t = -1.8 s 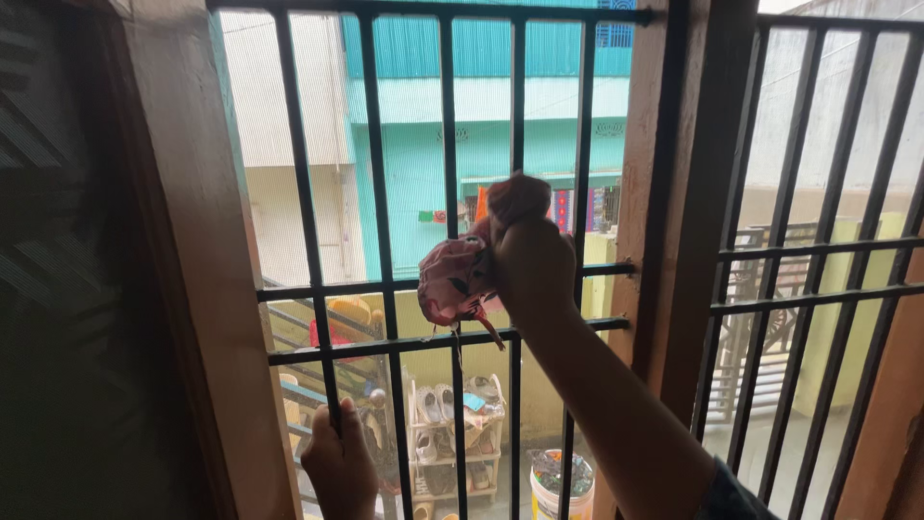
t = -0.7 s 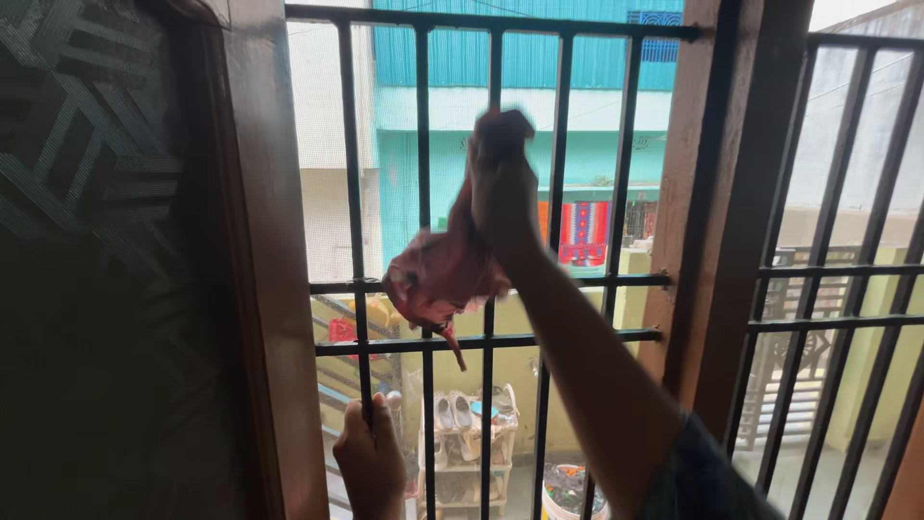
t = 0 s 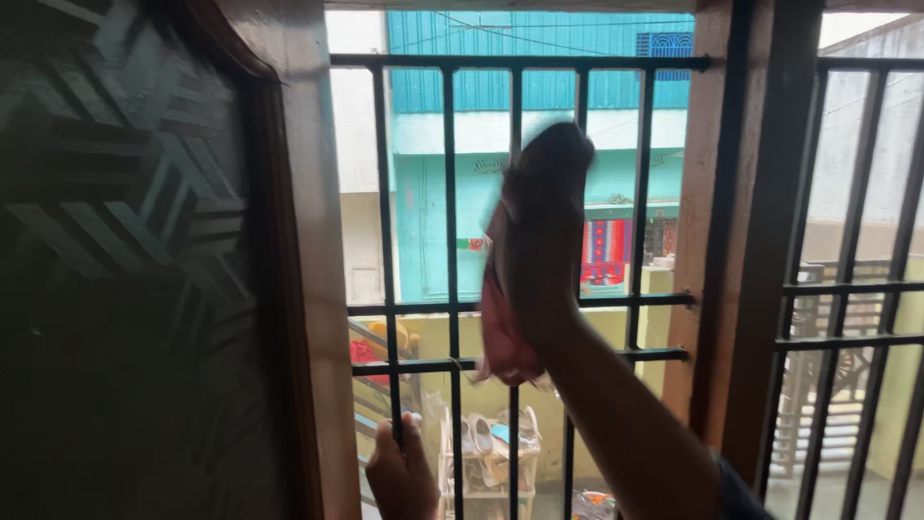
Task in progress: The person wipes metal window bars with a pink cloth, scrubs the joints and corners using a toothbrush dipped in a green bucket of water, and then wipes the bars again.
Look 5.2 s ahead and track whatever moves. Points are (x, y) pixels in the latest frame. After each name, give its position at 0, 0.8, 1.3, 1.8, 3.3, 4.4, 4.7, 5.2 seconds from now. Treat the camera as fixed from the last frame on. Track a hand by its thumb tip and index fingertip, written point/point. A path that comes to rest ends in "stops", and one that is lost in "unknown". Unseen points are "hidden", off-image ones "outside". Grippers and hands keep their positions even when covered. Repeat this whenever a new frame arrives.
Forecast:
pink patterned cloth: (511, 267) (422, 305) (422, 293) (385, 243) (416, 346) (369, 378) (410, 386) (578, 415)
left hand: (406, 415)/(407, 435) (417, 413)/(416, 433) (418, 421)/(418, 442) (421, 420)/(422, 438) (408, 413)/(411, 435) (413, 416)/(393, 393) (411, 406)/(402, 397) (405, 412)/(408, 431)
right hand: (513, 188)/(522, 183) (440, 257)/(437, 256) (445, 239)/(442, 231) (372, 118)/(371, 127) (430, 342)/(416, 300) (395, 322)/(373, 290) (473, 348)/(445, 301) (620, 291)/(614, 272)

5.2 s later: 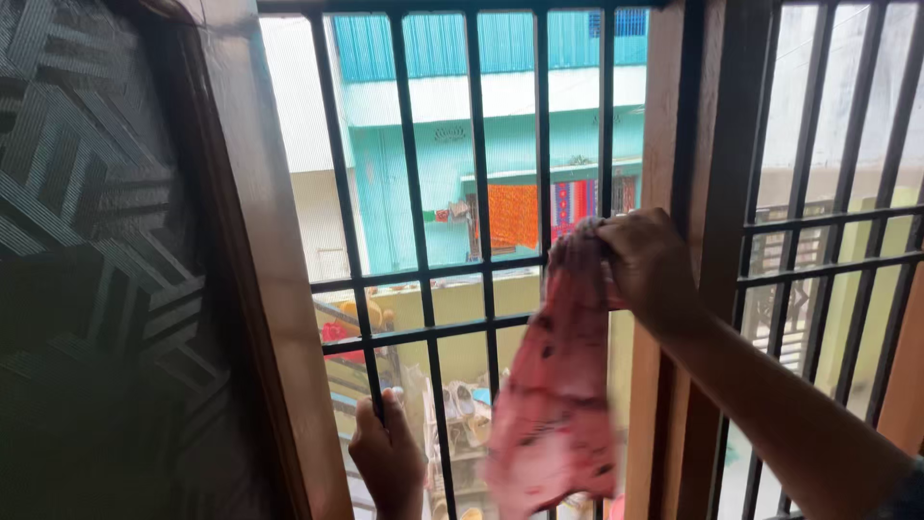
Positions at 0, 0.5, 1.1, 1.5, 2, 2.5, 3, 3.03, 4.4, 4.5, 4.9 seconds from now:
pink patterned cloth: (560, 383) (532, 390) (638, 370) (639, 393) (639, 412) (607, 294) (422, 440) (427, 447) (416, 453) (435, 469) (438, 460)
left hand: (387, 395)/(392, 413) (383, 397)/(387, 419) (381, 394)/(388, 412) (381, 392)/(385, 413) (382, 392)/(387, 410) (381, 393)/(386, 410) (371, 401)/(407, 399) (373, 400)/(406, 397) (405, 396)/(398, 415) (393, 394)/(395, 413) (384, 394)/(386, 414)
right hand: (596, 258)/(589, 240) (519, 286)/(512, 251) (611, 256)/(609, 249) (652, 267)/(641, 250) (636, 263)/(630, 241) (592, 344)/(583, 306) (339, 348)/(332, 323) (344, 351)/(334, 323) (356, 350)/(342, 330) (371, 374)/(346, 342) (384, 330)/(407, 282)

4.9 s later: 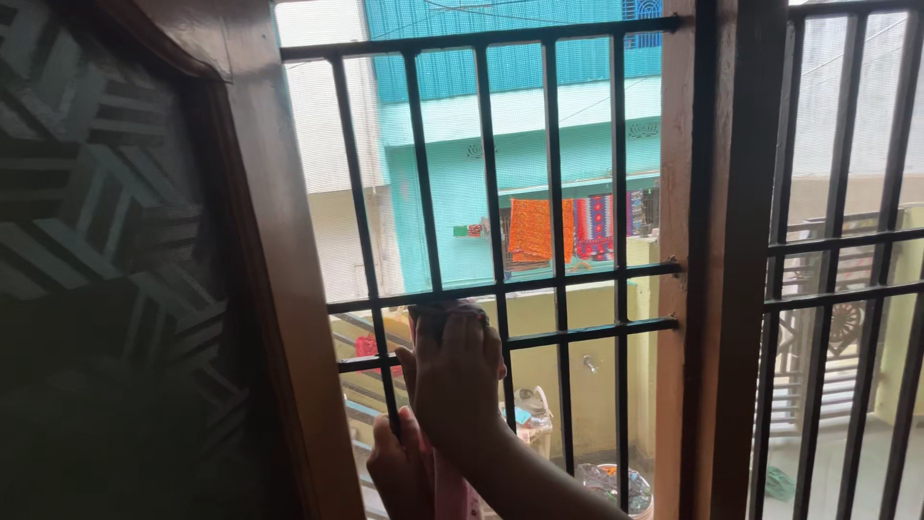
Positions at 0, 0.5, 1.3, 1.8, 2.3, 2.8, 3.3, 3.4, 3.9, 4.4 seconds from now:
pink patterned cloth: (450, 477) (479, 454) (514, 443) (581, 472) (589, 448) (623, 457) (521, 434) (459, 427) (465, 447) (629, 462)
left hand: (404, 410)/(407, 429) (404, 412)/(408, 431) (397, 417)/(404, 435) (396, 416)/(398, 436) (393, 415)/(397, 437) (398, 419)/(401, 438) (408, 420)/(403, 435) (413, 422)/(405, 432) (396, 415)/(397, 429) (385, 416)/(389, 437)
right hand: (399, 349)/(421, 302) (462, 379)/(448, 359) (501, 357)/(496, 338) (545, 323)/(543, 307) (612, 325)/(611, 302) (610, 333)/(606, 315) (435, 415)/(411, 375) (373, 417)/(341, 363) (445, 391)/(433, 379) (626, 369)/(611, 348)

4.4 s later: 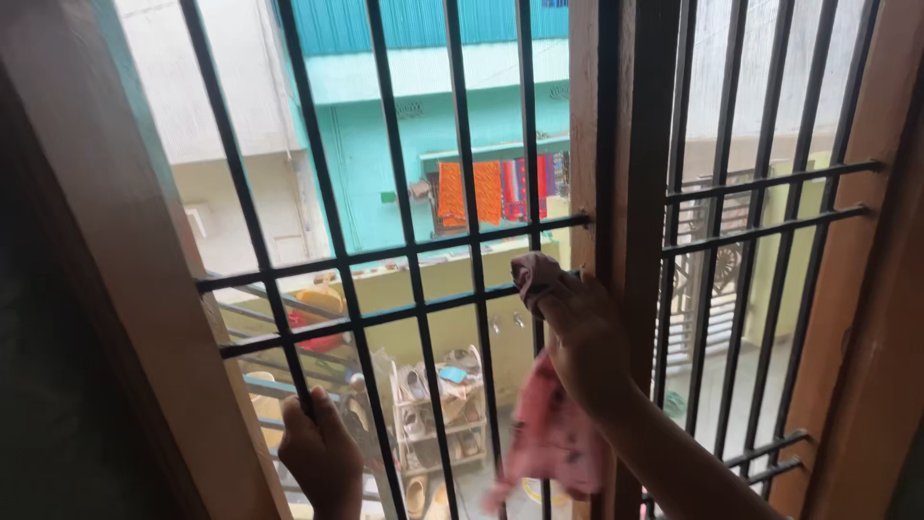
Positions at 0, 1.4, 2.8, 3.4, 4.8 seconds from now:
pink patterned cloth: (550, 404) outside hidden hidden hidden
red and white toothbrush: hidden outside (490, 494) (385, 389) outside
left hand: (315, 390)/(322, 410) (175, 379)/(147, 370) outside/(379, 507) outside outside
right hand: (546, 322)/(532, 303) (610, 517)/(595, 496) (535, 519)/(527, 499) (416, 410)/(398, 393) outside

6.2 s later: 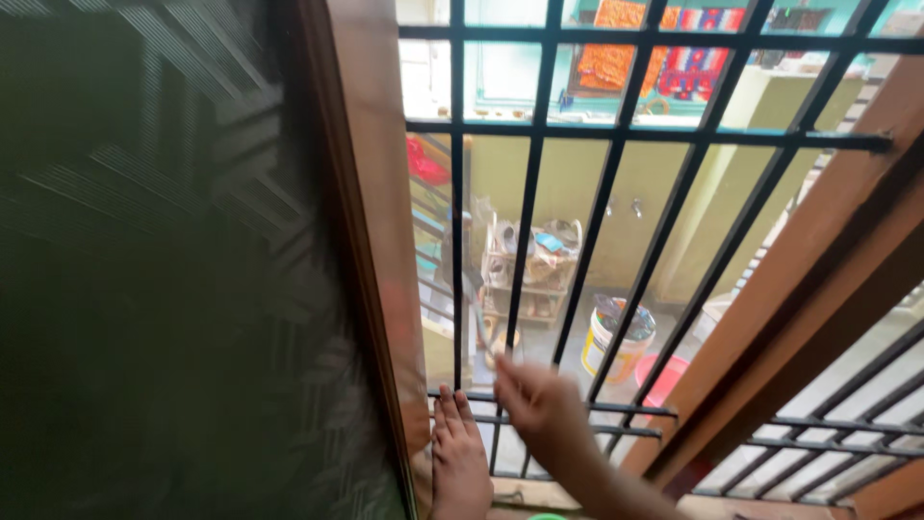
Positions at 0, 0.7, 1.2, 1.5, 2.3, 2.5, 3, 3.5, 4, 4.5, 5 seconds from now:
red and white toothbrush: (491, 355) outside outside outside (586, 173) (565, 340) (595, 170) (540, 412) (577, 303) (530, 420) (522, 319)
left hand: (468, 452)/(454, 396) (482, 454)/(472, 384) (481, 456)/(477, 393) stops
right hand: (501, 379)/(503, 372) outside outside outside (643, 208)/(623, 192) (614, 370)/(581, 349) (642, 216)/(625, 198) (580, 444)/(559, 422) (601, 327)/(579, 317) (545, 440)/(532, 430) (521, 382)/(526, 337)

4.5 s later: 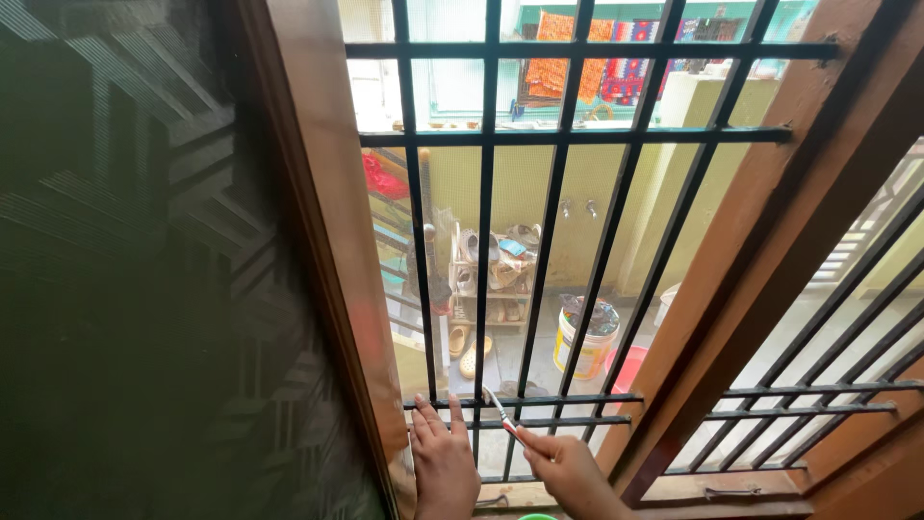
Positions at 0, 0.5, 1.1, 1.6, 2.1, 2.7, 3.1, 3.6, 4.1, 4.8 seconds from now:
red and white toothbrush: (507, 422) (491, 320) outside outside (580, 407) (594, 310) (594, 318) (569, 388) (574, 401) (590, 381)
right hand: (522, 440)/(509, 432) (494, 382)/(495, 338) outside outside (613, 432)/(612, 415) (630, 333)/(629, 325) (638, 343)/(631, 333) (601, 405)/(595, 393) (598, 412)/(599, 421) (596, 395)/(602, 389)

